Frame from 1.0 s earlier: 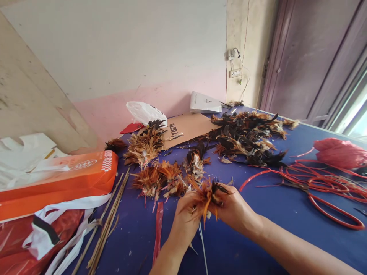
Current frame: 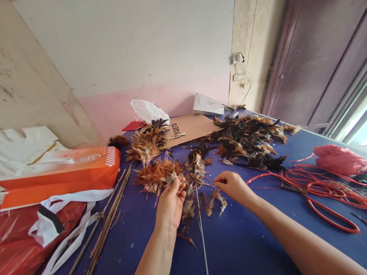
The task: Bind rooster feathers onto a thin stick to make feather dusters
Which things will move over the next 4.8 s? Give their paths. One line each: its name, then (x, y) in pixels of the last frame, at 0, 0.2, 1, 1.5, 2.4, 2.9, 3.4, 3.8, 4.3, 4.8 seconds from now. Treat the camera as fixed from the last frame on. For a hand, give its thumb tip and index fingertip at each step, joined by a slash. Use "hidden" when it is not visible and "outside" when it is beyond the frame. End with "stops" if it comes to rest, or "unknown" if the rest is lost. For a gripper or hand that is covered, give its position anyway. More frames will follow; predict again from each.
bundle of orange-brown rooster feathers: (167, 173) (165, 172) (159, 175) (160, 174) (186, 177) (157, 173) (159, 173) (174, 174) (187, 178) (183, 172)
left hand: (178, 179)/(179, 178) (177, 179)/(177, 178) (172, 179)/(171, 178) (173, 179)/(173, 178) (197, 188)/(198, 189) (170, 179)/(171, 177) (171, 179)/(171, 178) (185, 183)/(185, 182) (197, 187)/(197, 189) (188, 185)/(190, 187)
right hand: (217, 182)/(215, 184) (211, 184)/(208, 186) (218, 173)/(214, 172) (199, 183)/(199, 186) (199, 184)/(199, 185) (206, 178)/(203, 179) (200, 175)/(199, 178) (204, 171)/(206, 174) (199, 175)/(203, 179) (202, 174)/(204, 177)

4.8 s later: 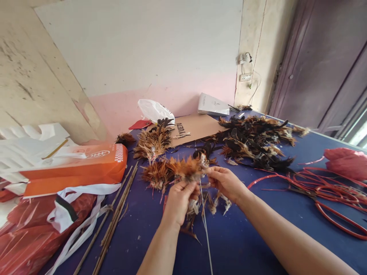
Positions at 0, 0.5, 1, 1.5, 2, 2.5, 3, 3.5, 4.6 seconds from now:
bundle of orange-brown rooster feathers: (189, 170) (149, 168) (152, 171) (170, 169) (193, 173) (194, 174) (197, 176) (199, 180) (189, 175)
single brown feather: hidden hidden (215, 177) (217, 183) (222, 185) (210, 181) (208, 181) (206, 183) hidden
left hand: (194, 182)/(196, 184) (161, 173)/(159, 170) (165, 174)/(164, 171) (181, 176)/(183, 174) (200, 187)/(205, 186) (202, 187)/(204, 186) (205, 188)/(207, 189) (207, 189)/(209, 189) (199, 184)/(199, 184)
right hand: (208, 172)/(209, 175) (202, 185)/(200, 184) (214, 175)/(214, 177) (218, 178)/(220, 182) (214, 177)/(216, 180) (212, 174)/(210, 176) (210, 178)/(213, 180) (208, 179)/(211, 182) (205, 183)/(207, 186)

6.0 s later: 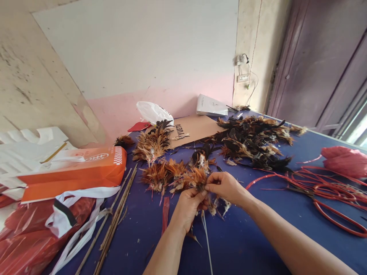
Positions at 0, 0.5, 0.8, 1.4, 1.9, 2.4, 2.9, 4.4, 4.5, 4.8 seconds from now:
bundle of orange-brown rooster feathers: (196, 180) (186, 176) (189, 176) (188, 178) (188, 176) (151, 174) (132, 195) (201, 177) (201, 177) (204, 177)
wide red plastic strip: (165, 215) (165, 215) (165, 215) (165, 215) (165, 215) (165, 215) (159, 235) (222, 203) (222, 203) (218, 207)
left hand: (207, 191)/(208, 194) (195, 183)/(197, 182) (198, 185)/(202, 183) (201, 189)/(205, 189) (200, 186)/(201, 188) (164, 179)/(165, 177) (145, 202)/(145, 200) (213, 186)/(215, 186) stops
right hand: (207, 187)/(209, 189) (201, 186)/(198, 190) (201, 187)/(202, 193) (203, 191)/(205, 197) (201, 194)/(207, 197) (196, 212)/(196, 214) (169, 214)/(174, 210) (218, 183)/(218, 187) (218, 184)/(218, 187) (218, 187)/(217, 190)

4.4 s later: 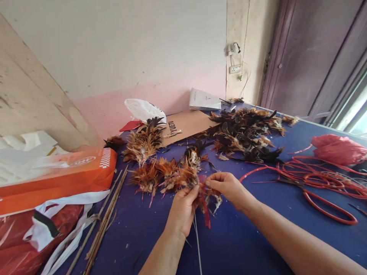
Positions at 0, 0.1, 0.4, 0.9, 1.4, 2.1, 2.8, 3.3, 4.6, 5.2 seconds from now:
bundle of orange-brown rooster feathers: (188, 176) (188, 177) (192, 177) (190, 178) (189, 175) (192, 180) (202, 183) (234, 214) (203, 173) (212, 196)
wide red plastic strip: (205, 206) (205, 207) (201, 211) (206, 194) (218, 243) stops
thin red plastic tying strand: hidden hidden hidden (223, 173) (228, 165) (212, 180) (201, 196) (213, 202) (199, 187) (206, 195)
left hand: (201, 185)/(204, 184) (201, 186)/(203, 184) (202, 187)/(206, 186) (202, 190)/(203, 191) (200, 189)/(202, 188) (202, 190)/(205, 192) (207, 199)/(208, 206) (223, 216)/(224, 226) (199, 187)/(196, 187) (210, 199)/(213, 203)
right hand: (207, 182)/(207, 185) (207, 182)/(207, 185) (208, 185)/(206, 188) (234, 157)/(233, 159) (237, 153)/(239, 154) (219, 168)/(220, 170) (205, 193)/(202, 195) (211, 192)/(210, 193) (203, 187)/(204, 190) (210, 187)/(208, 190)

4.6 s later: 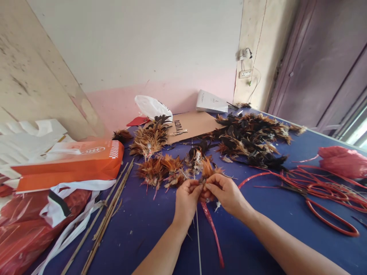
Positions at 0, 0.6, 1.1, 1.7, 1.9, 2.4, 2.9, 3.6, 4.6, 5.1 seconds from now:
bundle of orange-brown rooster feathers: (208, 171) (215, 193) (203, 169) (202, 169) (201, 170) (197, 170) (201, 172) (204, 190) (204, 185) (204, 185)
thin red plastic tying strand: (203, 184) (209, 192) (201, 182) (201, 183) (201, 183) (202, 182) (199, 186) (205, 188) (203, 188) (202, 192)
left hand: (203, 184)/(200, 184) (213, 196)/(215, 200) (200, 183)/(198, 180) (202, 183)/(200, 182) (203, 184)/(202, 183) (204, 185)/(202, 184) (204, 185)/(201, 186) (208, 188)/(210, 194) (202, 185)/(205, 190) (208, 195)/(207, 195)

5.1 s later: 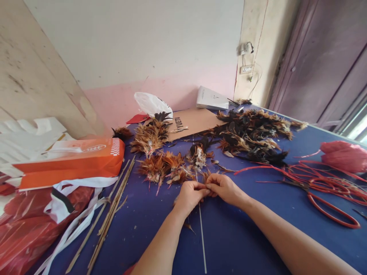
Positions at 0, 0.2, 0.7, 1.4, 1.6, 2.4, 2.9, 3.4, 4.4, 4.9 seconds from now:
bundle of orange-brown rooster feathers: (206, 180) (206, 181) (208, 181) (209, 181) (210, 182) (209, 184) (210, 183) (213, 185) (217, 185) (218, 184)
wide red plastic strip: (130, 270) (130, 270) (130, 270) (130, 270) (130, 270) (130, 270) (130, 270) (130, 270) (130, 270) outside
thin red plastic tying strand: (205, 188) (203, 191) (202, 195) (202, 195) (203, 195) (204, 188) (204, 187) (205, 186) (208, 190) (209, 188)
left hand: (210, 190)/(209, 190) (209, 188)/(208, 191) (208, 188)/(207, 190) (207, 187)/(205, 190) (208, 190)/(204, 190) (203, 189)/(208, 184) (202, 187)/(205, 186) (201, 187)/(202, 188) (207, 190)/(208, 189) (207, 190)/(212, 191)
right hand: (207, 185)/(208, 188) (208, 184)/(207, 186) (209, 187)/(208, 189) (209, 188)/(208, 190) (211, 194)/(211, 195) (210, 190)/(207, 189) (209, 189)/(206, 191) (216, 187)/(213, 187) (153, 226)/(150, 228) outside

